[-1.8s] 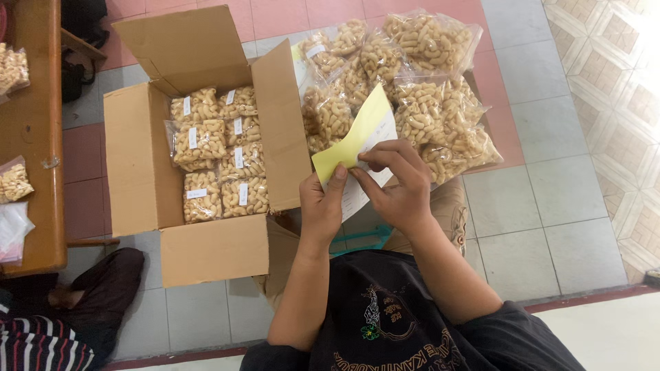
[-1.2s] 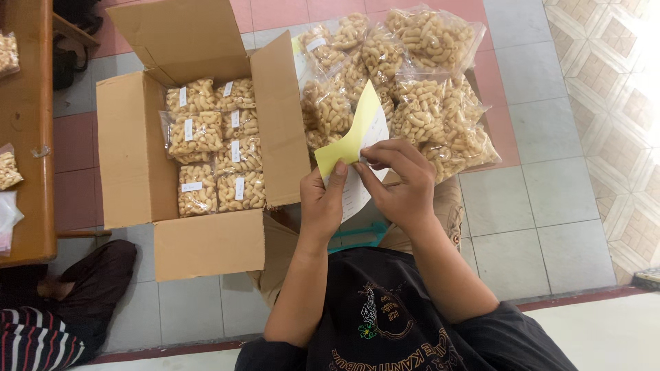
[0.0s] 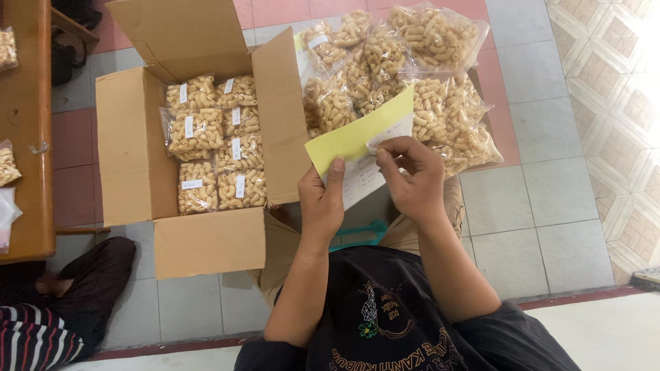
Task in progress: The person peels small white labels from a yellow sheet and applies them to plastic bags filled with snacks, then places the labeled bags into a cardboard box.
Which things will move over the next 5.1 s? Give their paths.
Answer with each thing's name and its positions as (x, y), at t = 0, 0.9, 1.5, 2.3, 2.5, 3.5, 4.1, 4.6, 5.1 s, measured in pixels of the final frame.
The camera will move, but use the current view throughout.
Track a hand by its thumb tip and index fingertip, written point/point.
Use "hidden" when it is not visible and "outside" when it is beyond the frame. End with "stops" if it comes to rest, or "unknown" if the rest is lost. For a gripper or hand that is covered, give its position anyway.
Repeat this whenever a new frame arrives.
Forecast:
yellow sheet of white labels: (363, 146) (364, 145) (391, 127) (360, 117) (361, 117) (352, 124) stops
small white label: (377, 147) (400, 150) (423, 122) (408, 115) (430, 105) (431, 112) (412, 144) (395, 139) (386, 145)
clear zip bag of snacks: (425, 106) (425, 106) (425, 106) (425, 106) (425, 106) (405, 112) (373, 120) (371, 120) (367, 117)
left hand: (339, 157)/(354, 156) (332, 148)/(345, 152) (371, 162)/(367, 157) (355, 135)/(335, 118) (373, 129)/(367, 114) (406, 138)/(384, 113) (385, 149)/(367, 123) (380, 149)/(359, 118) (374, 150)/(354, 119)
right hand: (382, 152)/(381, 151) (416, 146)/(413, 146) (442, 122)/(438, 124) (423, 117)/(421, 115) (446, 109)/(443, 108) (449, 113)/(444, 114) (415, 146)/(416, 148) (396, 151)/(398, 155) (387, 158)/(387, 159)

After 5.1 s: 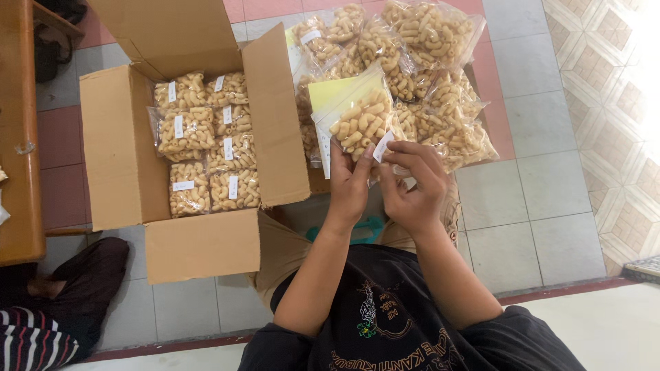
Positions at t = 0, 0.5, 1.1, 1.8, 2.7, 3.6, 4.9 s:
small white label: (383, 146) (387, 154) (388, 157) (382, 160) (384, 160) (386, 163) (383, 158)
clear zip bag of snacks: (363, 120) (369, 126) (369, 126) (370, 128) (376, 134) stops
left hand: (370, 150)/(350, 119) (374, 154)/(358, 123) (377, 154)/(361, 123) (369, 153)/(357, 125) (377, 162)/(365, 130) (373, 159)/(359, 128) (371, 157)/(358, 129)
right hand: (384, 159)/(384, 160) (401, 144)/(404, 135) (397, 143)/(399, 139) (399, 147)/(402, 153) (381, 162)/(401, 122) (383, 161)/(397, 123) (397, 151)/(404, 121)

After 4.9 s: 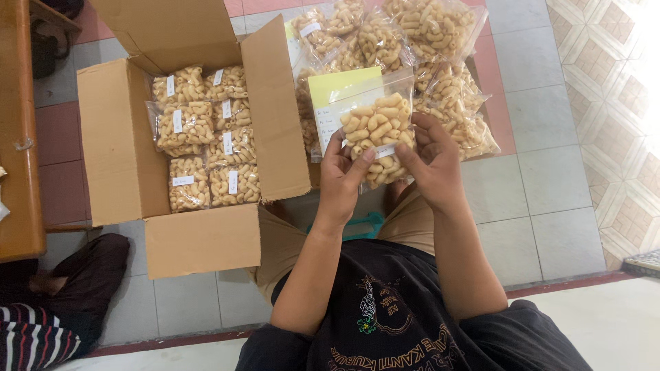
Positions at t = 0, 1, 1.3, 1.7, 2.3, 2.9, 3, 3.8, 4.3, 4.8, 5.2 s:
small white label: (384, 151) (385, 150) (389, 152) (383, 155) (387, 156) (387, 154) (387, 154) (385, 155) (383, 156) (393, 170) (390, 175)
clear zip bag of snacks: (377, 129) (376, 127) (377, 128) (373, 133) (380, 132) (377, 131) (377, 131) (376, 132) (374, 134) (390, 145) (391, 150)
left hand: (371, 150)/(358, 122) (372, 150)/(356, 123) (379, 155)/(360, 124) (376, 150)/(363, 126) (370, 150)/(364, 123) (374, 152)/(362, 126) (374, 152)/(362, 126) (370, 149)/(361, 126) (371, 151)/(358, 126) (386, 161)/(376, 132) (371, 152)/(371, 136)
right hand: (398, 144)/(405, 114) (396, 146)/(401, 115) (385, 151)/(403, 112) (392, 144)/(393, 120) (402, 143)/(397, 122) (388, 156)/(395, 120) (389, 156)/(394, 121) (390, 153)/(392, 122) (392, 150)/(391, 126) (400, 138)/(401, 121) (407, 136)/(406, 117)

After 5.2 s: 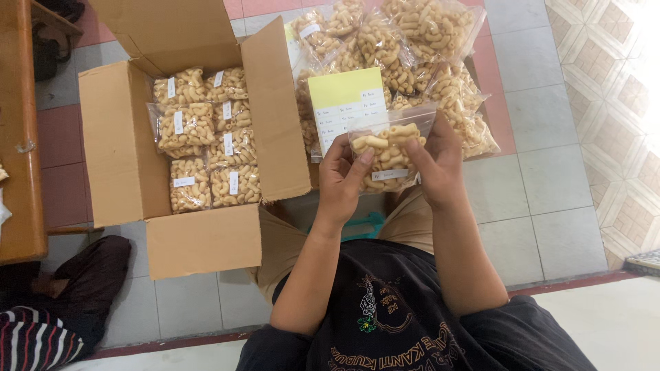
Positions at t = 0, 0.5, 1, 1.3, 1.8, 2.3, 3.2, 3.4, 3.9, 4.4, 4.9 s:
small white label: (390, 174) (385, 179) (379, 178) (380, 184) (378, 183) (390, 171) (382, 164) (383, 165) (376, 166) (379, 162) (377, 158)
clear zip bag of snacks: (390, 149) (383, 155) (380, 153) (380, 160) (379, 160) (387, 151) (377, 144) (377, 145) (375, 144) (376, 139) (370, 137)
left hand: (371, 151)/(370, 136) (376, 151)/(372, 146) (366, 148)/(367, 145) (356, 146)/(360, 143) (351, 147)/(358, 146) (379, 165)/(376, 136) (366, 155)/(358, 130) (366, 155)/(359, 127) (355, 150)/(355, 128) (370, 157)/(357, 129) (355, 152)/(352, 131)
right hand: (406, 135)/(405, 117) (397, 137)/(399, 135) (388, 141)/(390, 139) (390, 137)/(390, 137) (405, 135)/(404, 135) (419, 120)/(415, 129) (397, 145)/(399, 120) (401, 140)/(401, 119) (393, 161)/(396, 112) (385, 155)/(387, 127) (395, 154)/(388, 123)

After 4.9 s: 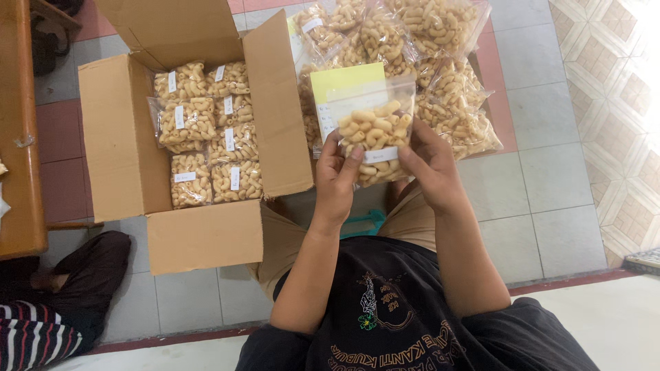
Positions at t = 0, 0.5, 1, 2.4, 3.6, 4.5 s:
small white label: (381, 155) (370, 166) (275, 167) (177, 159) (185, 157) (186, 161)
clear zip bag of snacks: (374, 133) (356, 145) (260, 155) (177, 160) (188, 159) (191, 160)
left hand: (359, 148)/(356, 127) (356, 154)/(345, 132) (236, 172)/(221, 159) (204, 175)/(178, 160) (200, 179)/(183, 159) (287, 157)/(271, 131)
right hand: (399, 151)/(393, 119) (377, 175)/(384, 127) (293, 182)/(294, 121) (197, 158)/(191, 133) (214, 175)/(197, 156) (305, 148)/(298, 120)

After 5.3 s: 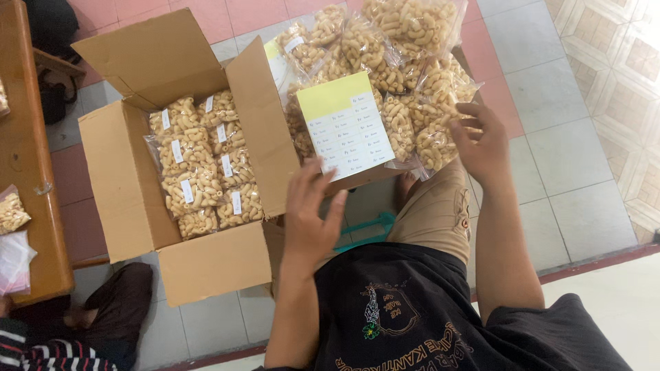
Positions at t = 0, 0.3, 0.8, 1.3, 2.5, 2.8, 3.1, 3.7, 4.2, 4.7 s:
clear zip bag of snacks: (441, 142) (441, 142) (450, 140) (451, 136) (358, 184) (354, 186) (360, 187) (361, 174) (363, 186) (358, 185)
left hand: (342, 193)/(338, 172) (404, 206)/(405, 184) (410, 207)/(412, 187) (405, 207)/(406, 187) (345, 177)/(351, 163) (341, 179)/(348, 177) (342, 186)/(347, 179) (369, 197)/(353, 168) (350, 185)/(353, 166) (356, 185)/(345, 175)
right hand: (451, 124)/(458, 107) (446, 123)/(455, 106) (453, 142)/(480, 114) (473, 127)/(484, 118) (365, 164)/(367, 156) (372, 158)/(367, 170) (373, 159)/(370, 149) (379, 146)/(381, 120) (372, 177)/(377, 168) (361, 188)/(362, 162)

